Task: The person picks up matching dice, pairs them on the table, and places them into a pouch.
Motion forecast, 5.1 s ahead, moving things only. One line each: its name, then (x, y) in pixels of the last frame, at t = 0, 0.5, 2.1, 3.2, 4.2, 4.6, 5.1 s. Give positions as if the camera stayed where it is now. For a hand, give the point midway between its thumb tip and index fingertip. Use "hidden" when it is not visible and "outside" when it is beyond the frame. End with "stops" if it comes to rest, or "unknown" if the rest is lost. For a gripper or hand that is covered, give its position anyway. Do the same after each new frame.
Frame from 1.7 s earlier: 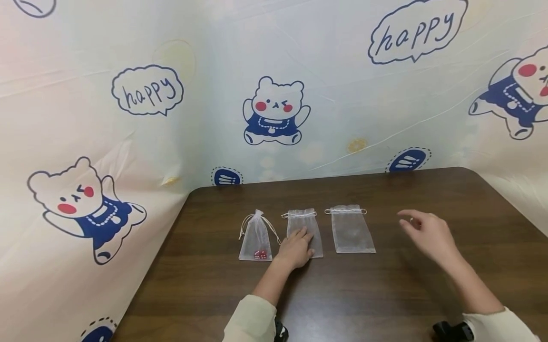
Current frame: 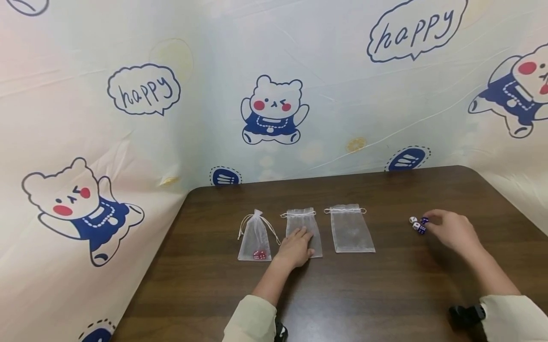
blue die: (425, 220) (400, 226) (353, 270) stops
right hand: (418, 223) (393, 227) (346, 272) (404, 223) (417, 229) stops

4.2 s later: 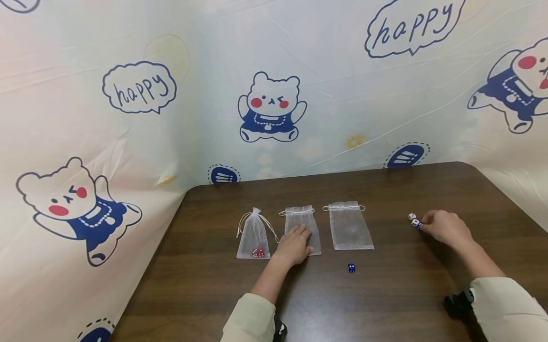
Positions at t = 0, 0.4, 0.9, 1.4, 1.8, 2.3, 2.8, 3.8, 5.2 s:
blue die: (420, 227) (419, 225) (418, 225) (401, 226) (385, 229) (369, 245) (359, 263) stops
sheer white drawstring pouch: (301, 231) (301, 231) (301, 231) (301, 231) (301, 231) (301, 231) (301, 231) (301, 231) (341, 245)
right hand: (415, 226) (416, 228) (416, 227) (396, 226) (380, 230) (363, 247) (353, 264) (351, 257) (346, 237)

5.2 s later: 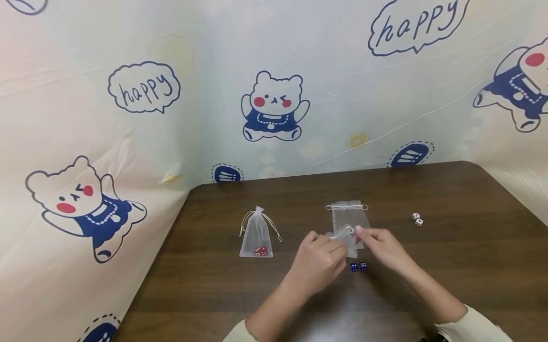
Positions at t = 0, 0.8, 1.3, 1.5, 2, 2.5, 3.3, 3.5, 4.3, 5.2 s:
blue die: (364, 267) (364, 267) (364, 267) (364, 267) (364, 267) (364, 267) (364, 267) (364, 266) (365, 256) (354, 224)
sheer white drawstring pouch: (343, 244) (348, 243) (355, 230) (354, 237) (349, 244) (337, 255) (327, 239) (327, 240) (329, 240) (332, 247)
left hand: (337, 253) (347, 258) (318, 229) (315, 225) (327, 240) (320, 243) (312, 231) (313, 232) (313, 233) (315, 237)
right hand: (349, 237) (350, 236) (367, 228) (362, 235) (359, 245) (348, 242) (355, 259) (355, 264) (358, 258) (348, 228)

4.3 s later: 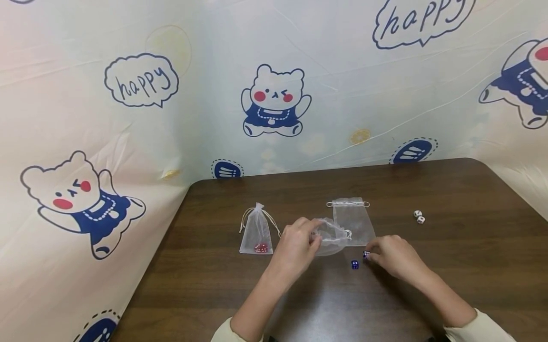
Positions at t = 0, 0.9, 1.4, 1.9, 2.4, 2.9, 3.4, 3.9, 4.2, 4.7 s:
blue die: (355, 264) (355, 264) (355, 264) (355, 264) (355, 264) (355, 264) (356, 266) (358, 263) (362, 247) (364, 230)
blue die: (366, 255) (357, 223) (335, 234) (314, 254) (314, 252) (315, 250) (317, 251) (318, 252) stops
right hand: (359, 256) (350, 227) (331, 236) (341, 230) (342, 239) (343, 255) (348, 270) (351, 265) (355, 249) (356, 232)

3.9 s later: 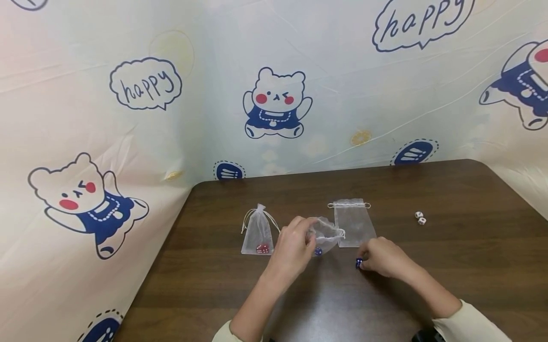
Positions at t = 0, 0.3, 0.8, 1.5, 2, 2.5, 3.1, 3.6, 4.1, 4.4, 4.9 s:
blue die: (359, 263) (363, 247) (364, 230) (366, 216) (362, 214) (345, 228) hidden hidden hidden hidden hidden
blue die: (319, 252) (319, 253) (321, 255) (322, 256) (328, 258) (330, 260) hidden hidden hidden hidden hidden
sheer white drawstring pouch: (325, 237) (326, 238) (328, 239) (329, 240) (337, 244) (336, 246) (338, 242) (336, 241) (337, 242) (338, 243) (342, 240)
left hand: (307, 229) (308, 229) (310, 230) (312, 231) (318, 233) (321, 234) (321, 232) (319, 231) stops
right hand: (352, 266) (355, 249) (357, 233) (360, 219) (354, 216) (339, 229) (346, 220) (346, 233) (346, 243) (351, 237) (359, 231)

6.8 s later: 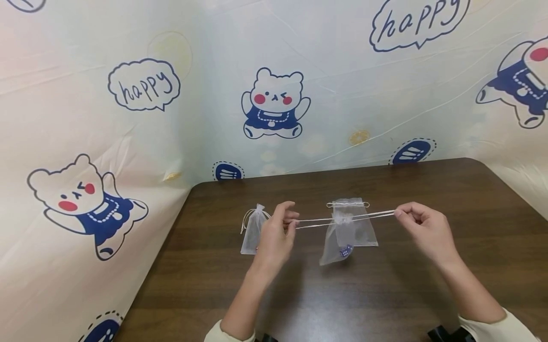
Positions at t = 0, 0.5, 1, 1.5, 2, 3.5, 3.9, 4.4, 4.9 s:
sheer white drawstring pouch: (340, 238) (332, 236) (320, 243) (310, 242) (308, 241) (308, 228) (312, 228) stops
left hand: (287, 213) (274, 211) (261, 211) (256, 212) (259, 203) (279, 215) (311, 211) (353, 217) (356, 228)
right hand: (389, 213) (386, 216) (370, 223) (349, 226) (337, 219) (326, 216) (343, 198) (372, 198) (411, 210)

